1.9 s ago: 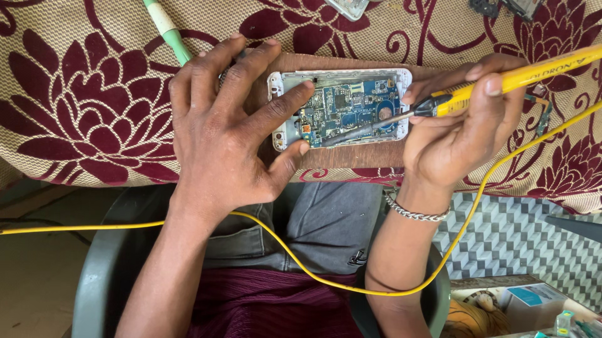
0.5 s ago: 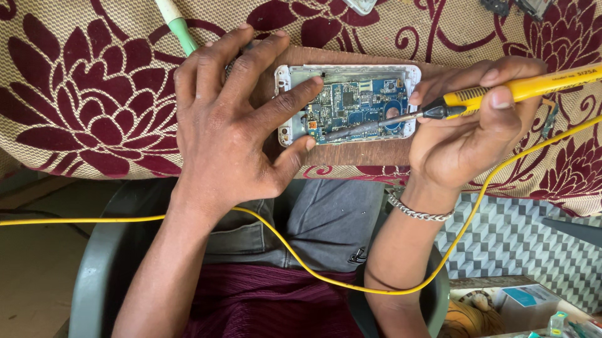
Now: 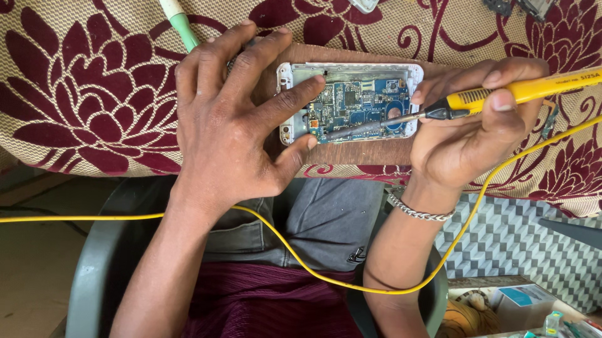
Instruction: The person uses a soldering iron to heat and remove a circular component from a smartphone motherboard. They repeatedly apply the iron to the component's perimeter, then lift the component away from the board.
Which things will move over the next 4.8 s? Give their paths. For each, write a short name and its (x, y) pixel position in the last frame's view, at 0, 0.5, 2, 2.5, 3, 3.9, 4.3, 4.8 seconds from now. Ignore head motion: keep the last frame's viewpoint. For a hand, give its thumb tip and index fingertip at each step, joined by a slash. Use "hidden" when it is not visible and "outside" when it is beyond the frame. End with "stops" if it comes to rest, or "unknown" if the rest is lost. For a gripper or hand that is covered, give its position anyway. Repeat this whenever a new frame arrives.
yellow soldering iron: (482, 99) (480, 101) (483, 97) (480, 100) (477, 106) (478, 106) (477, 111) (477, 124)
right hand: (506, 96)/(487, 87) (502, 97)/(487, 90) (526, 87)/(494, 87) (515, 87)/(491, 88) (503, 94)/(495, 95) (520, 93)/(497, 92) (518, 105)/(506, 89) (509, 113)/(516, 95)

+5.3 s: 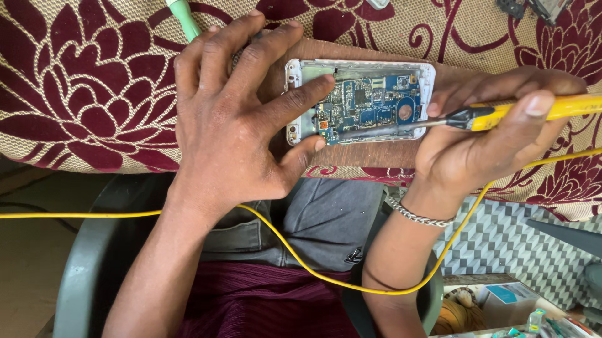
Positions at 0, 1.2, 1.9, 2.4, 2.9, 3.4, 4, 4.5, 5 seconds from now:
yellow soldering iron: (497, 113) (568, 44) (546, 51) (534, 48) (536, 65) (576, 84) (589, 87) (580, 91) (571, 97)
white smartphone frame: (359, 101) (345, 114) (350, 112) (350, 109) (346, 116) stops
round metal tin: hidden outside outside outside outside outside outside outside (441, 2)
left hand: (322, 150)/(323, 91) (292, 149)/(310, 83) (298, 150)/(323, 85) (310, 142)/(321, 85) (346, 148)/(327, 46) (382, 45)/outside (387, 32)/outside (397, 40)/outside (414, 74)/outside
right hand: (548, 104)/(518, 106) (565, 42)/(573, 26) (528, 38)/(545, 22) (522, 37)/(522, 22) (535, 52)/(530, 44) (583, 78)/(582, 56) (588, 84)/(595, 65) (580, 85)/(576, 71) (568, 98)/(575, 81)

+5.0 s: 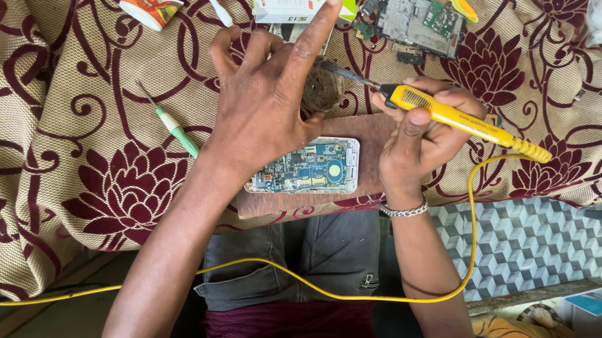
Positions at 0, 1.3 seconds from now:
yellow soldering iron: (435, 110) (437, 96)
round metal tin: (317, 86) (280, 81)
left hand: (332, 126)/(323, 4) (277, 113)/outside
right hand: (423, 113)/(441, 97) (449, 104)/(448, 85)

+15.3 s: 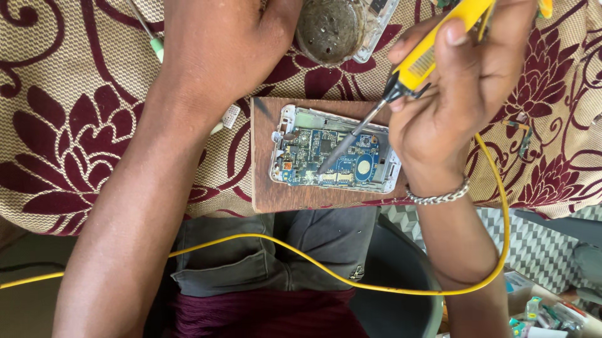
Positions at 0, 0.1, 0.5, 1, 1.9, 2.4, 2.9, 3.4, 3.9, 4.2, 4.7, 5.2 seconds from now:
yellow soldering iron: (431, 52) (428, 58) (419, 49) (436, 37) (481, 10) (451, 50) (442, 59) (465, 51) (480, 60) (485, 59) (562, 36) (539, 46)
blue smartphone motherboard: (329, 157) (329, 157) (331, 161) (331, 154) (324, 153) (331, 154) (329, 155) (335, 159) (334, 158) (331, 158) (332, 150) (347, 74)
white smartphone frame: (335, 150) (335, 150) (335, 150) (335, 150) (340, 142) stops
right hand: (458, 39)/outside (446, 38)/outside (441, 51)/outside (464, 29)/outside outside (481, 47)/(487, 3) (475, 53)/(488, 13) (499, 52)/(504, 15) (515, 54)/(514, 28) (521, 53)/(521, 24) (598, 46)/(548, 43) (580, 44)/(579, 20)

